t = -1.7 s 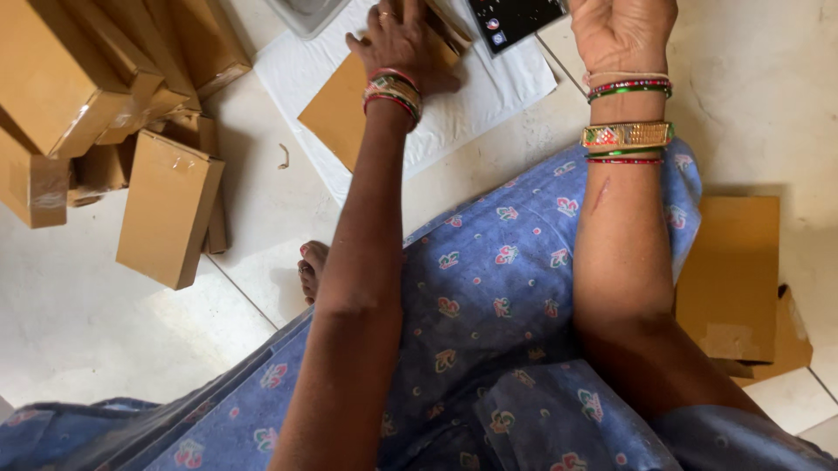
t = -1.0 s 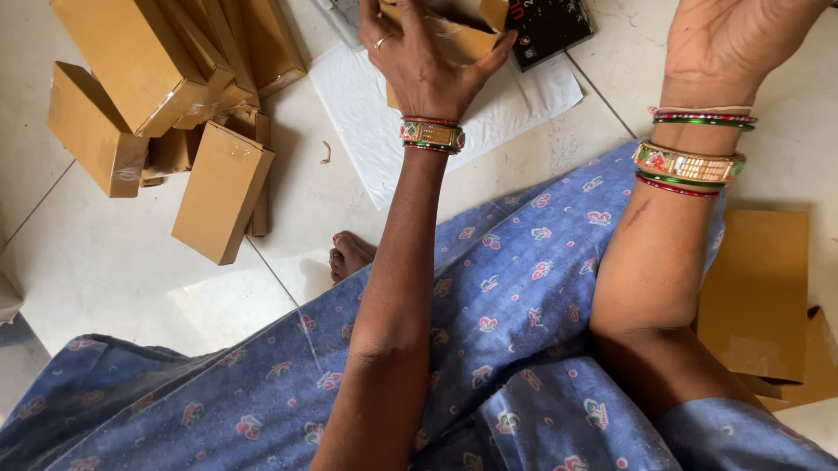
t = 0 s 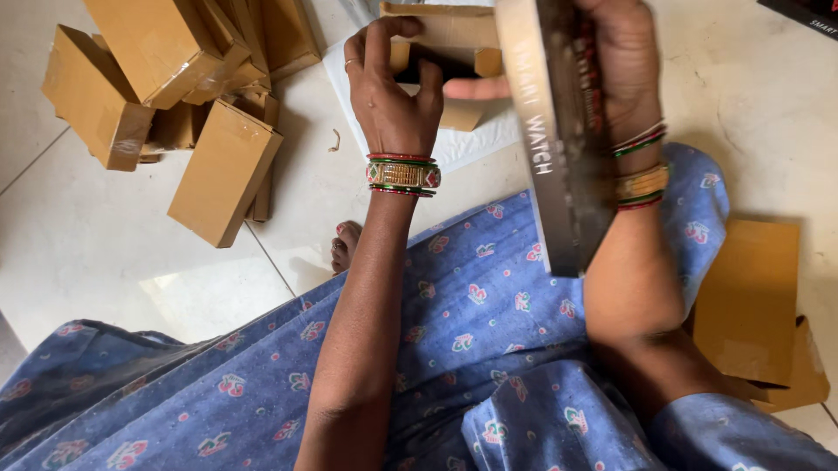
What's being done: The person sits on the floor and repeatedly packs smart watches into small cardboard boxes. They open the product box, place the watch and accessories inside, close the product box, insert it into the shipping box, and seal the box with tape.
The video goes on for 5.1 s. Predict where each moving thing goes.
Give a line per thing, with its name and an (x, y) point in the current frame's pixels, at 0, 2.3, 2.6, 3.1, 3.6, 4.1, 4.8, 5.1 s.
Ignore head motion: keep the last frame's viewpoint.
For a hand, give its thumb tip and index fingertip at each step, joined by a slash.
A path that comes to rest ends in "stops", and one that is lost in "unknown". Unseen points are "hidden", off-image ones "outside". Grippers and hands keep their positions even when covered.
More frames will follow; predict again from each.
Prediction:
brown cardboard shipping box: (448, 65) (487, 88) (479, 92) (483, 94) (452, 97) (450, 95) (443, 80) (430, 85)
black smart watch box: (560, 131) hidden hidden (526, 45) (450, 52) (441, 52) (444, 41) (423, 45)
left hand: (421, 60)/(412, 26) (453, 75)/(451, 23) (451, 85)/(453, 32) (448, 91)/(458, 33) (406, 74)/(406, 35) (356, 68)/(384, 32) (395, 46)/(388, 34) (386, 56)/(377, 35)

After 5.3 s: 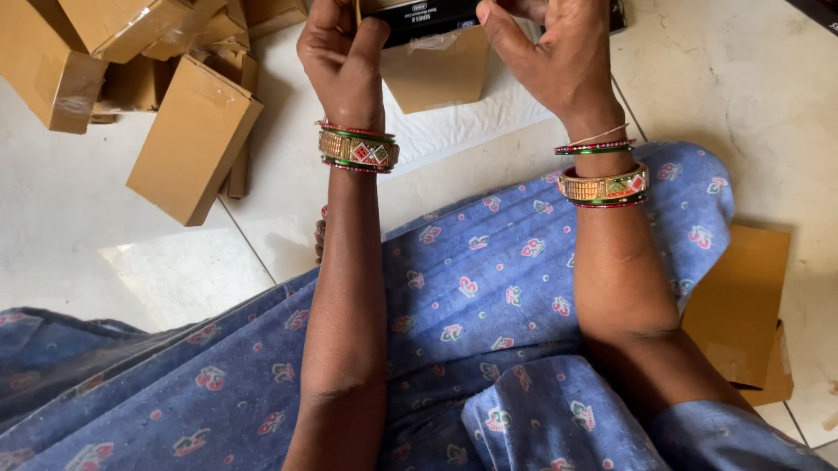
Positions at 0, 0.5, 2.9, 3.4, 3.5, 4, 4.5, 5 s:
brown cardboard shipping box: (436, 65) (435, 59) (347, 59) (344, 55) (344, 56) (390, 79) (388, 105) (412, 97)
left hand: (381, 18)/outside (387, 22)/outside (342, 51)/(296, 31) (332, 40)/(291, 25) (324, 35)/(292, 24) (369, 46)/(353, 28) (383, 50)/(370, 27) (399, 62)/(371, 33)
right hand: (487, 8)/outside outside/(495, 0) outside outside outside outside (369, 45)/(379, 39) (414, 44)/(496, 23)

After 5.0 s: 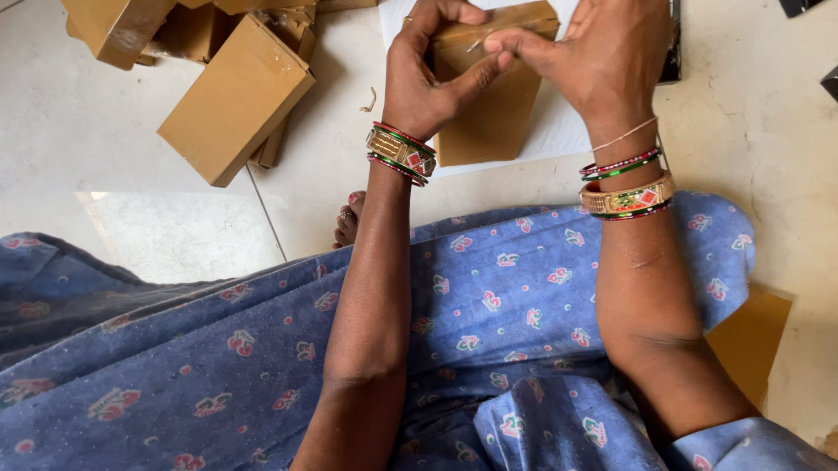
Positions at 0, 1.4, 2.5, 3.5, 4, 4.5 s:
brown cardboard shipping box: (491, 92) (524, 103) (511, 94) (503, 78) (493, 66) (474, 89)
left hand: (489, 56)/(471, 23) (470, 111)/(413, 100) (468, 79)/(392, 104) (423, 60)/(432, 100) (381, 31)/(394, 32) (394, 74)/(398, 83)
right hand: (505, 43)/(588, 39) (571, 29)/(587, 7) (545, 13)/(558, 9) (482, 53)/(523, 20) unknown

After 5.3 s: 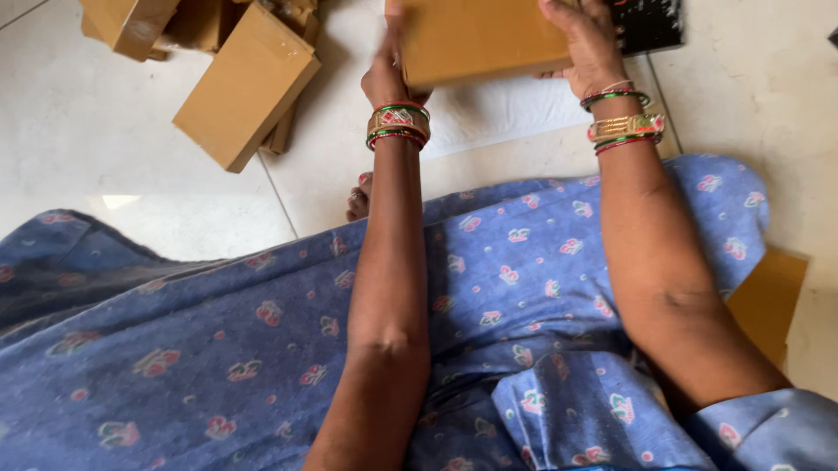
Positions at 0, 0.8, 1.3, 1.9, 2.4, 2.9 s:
brown cardboard shipping box: (484, 37) (245, 71) stops
black smart watch box: (649, 24) (649, 24) (648, 28) (646, 33) (597, 46) (595, 49)
left hand: (372, 21)/(411, 28) (401, 44)/(413, 38) (493, 51)/(503, 44) (537, 54)/(536, 42) stops
right hand: (555, 2)/outside (466, 27)/(488, 1) unknown

